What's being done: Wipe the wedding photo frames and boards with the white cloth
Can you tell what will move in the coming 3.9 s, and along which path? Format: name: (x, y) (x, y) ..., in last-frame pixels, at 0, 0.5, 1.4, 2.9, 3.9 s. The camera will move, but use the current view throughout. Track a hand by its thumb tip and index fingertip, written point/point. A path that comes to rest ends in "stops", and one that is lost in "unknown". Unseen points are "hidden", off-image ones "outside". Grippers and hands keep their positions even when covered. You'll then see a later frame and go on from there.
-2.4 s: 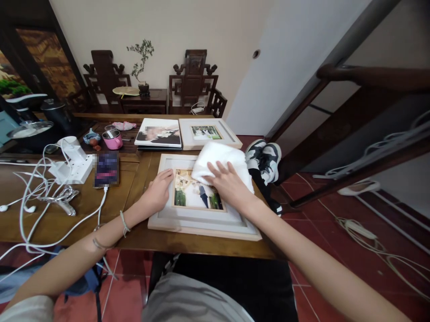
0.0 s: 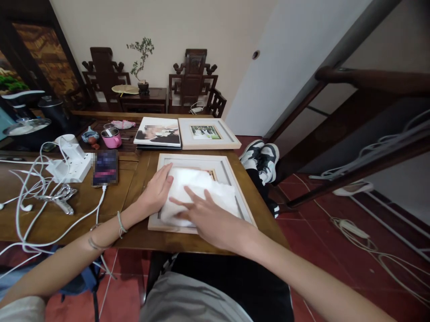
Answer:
white fluffy cloth: (198, 197) (204, 218) (181, 158) (254, 199) (242, 222)
light wooden frame with golden-toned wedding photo: (195, 189) (196, 190) (194, 189) (191, 186) (210, 114)
left hand: (171, 176)/(173, 165) (165, 186)/(173, 173) (161, 187)/(176, 176) (160, 171)/(159, 172) (192, 115)/(185, 113)
right hand: (207, 221)/(170, 216) (209, 256)/(176, 248) (179, 171)/(160, 167) (286, 234)/(249, 227) (245, 122)/(246, 122)

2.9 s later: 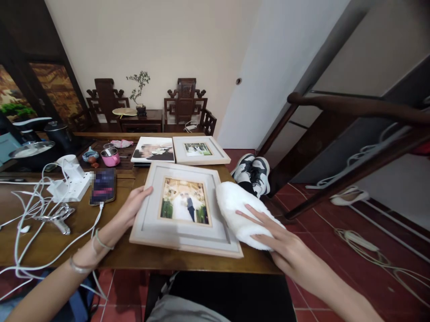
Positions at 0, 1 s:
white fluffy cloth: (246, 213) (237, 237)
light wooden frame with golden-toned wedding photo: (185, 201) (200, 135)
left hand: (155, 188)/(155, 189) (184, 136)/(179, 134)
right hand: (273, 246)/(240, 241) (231, 142)/(232, 141)

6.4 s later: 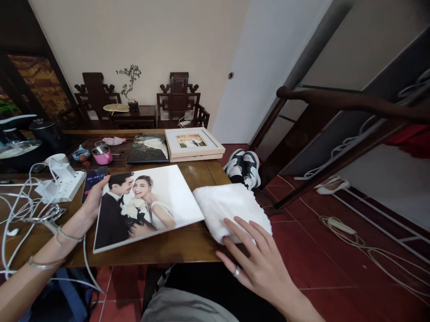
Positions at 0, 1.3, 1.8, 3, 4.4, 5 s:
white fluffy cloth: (232, 211) (248, 182) (210, 188) (203, 174) (209, 198) (213, 207)
white bride and groom photo board: (144, 204) (172, 192) (177, 192) stops
left hand: (113, 179)/(126, 177) (148, 170)/(147, 174) (163, 183)/(155, 180) (162, 193)/(160, 180) (158, 191)/(158, 179) (157, 190)/(157, 179)
right hand: (223, 249)/(225, 247) (249, 194)/(257, 167) (223, 207)/(198, 203) (208, 188)/(190, 182) (221, 223)/(199, 218) (227, 235)/(204, 231)

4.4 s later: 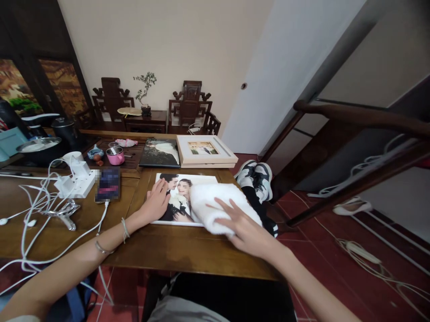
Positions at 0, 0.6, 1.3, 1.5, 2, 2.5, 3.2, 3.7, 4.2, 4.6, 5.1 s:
white fluffy cloth: (223, 207) (227, 217) (212, 193) (214, 225) (201, 179) (205, 203) (214, 226) (215, 177) (219, 207) (212, 178) (204, 198)
right hand: (235, 234)/(212, 227) (241, 248)/(216, 241) (217, 214)/(197, 206) (228, 261)/(200, 254) (197, 193)/(185, 186) (209, 227)/(191, 220) (223, 256)/(205, 253) (206, 183)/(200, 180) (226, 231)/(214, 228) (204, 189)/(196, 185) (201, 216)/(189, 211)

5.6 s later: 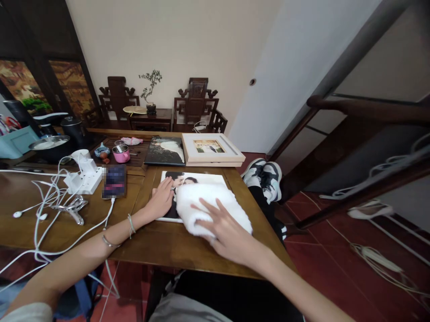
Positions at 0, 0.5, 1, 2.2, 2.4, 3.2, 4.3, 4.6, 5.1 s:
white fluffy cloth: (212, 208) (215, 186) (216, 204) (235, 217) (226, 200) (234, 218) (228, 203) (219, 177) (230, 219)
right hand: (207, 233)/(192, 227) (199, 199)/(193, 190) (217, 223)/(208, 216) (233, 243)/(226, 243) (224, 215)/(217, 210) (238, 246)/(231, 246) (231, 222)/(222, 219) (214, 183)/(207, 180) (237, 247)/(227, 246)

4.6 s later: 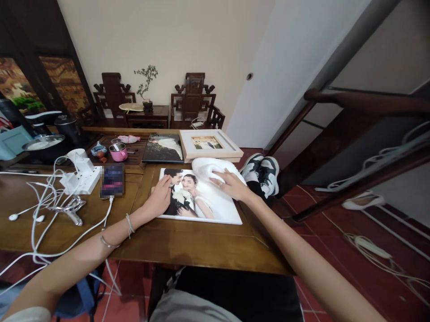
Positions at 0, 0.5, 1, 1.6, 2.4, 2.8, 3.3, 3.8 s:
white fluffy cloth: (218, 174) (229, 216) (219, 182) (216, 177) (218, 181) (215, 204) (218, 177) (209, 198)
right hand: (212, 179)/(205, 177) (237, 242)/(227, 242) (212, 195)/(204, 192) (210, 187)/(202, 185) (213, 193)/(204, 191) (214, 226)/(201, 223) (209, 187)/(201, 183) (214, 218)/(201, 218)

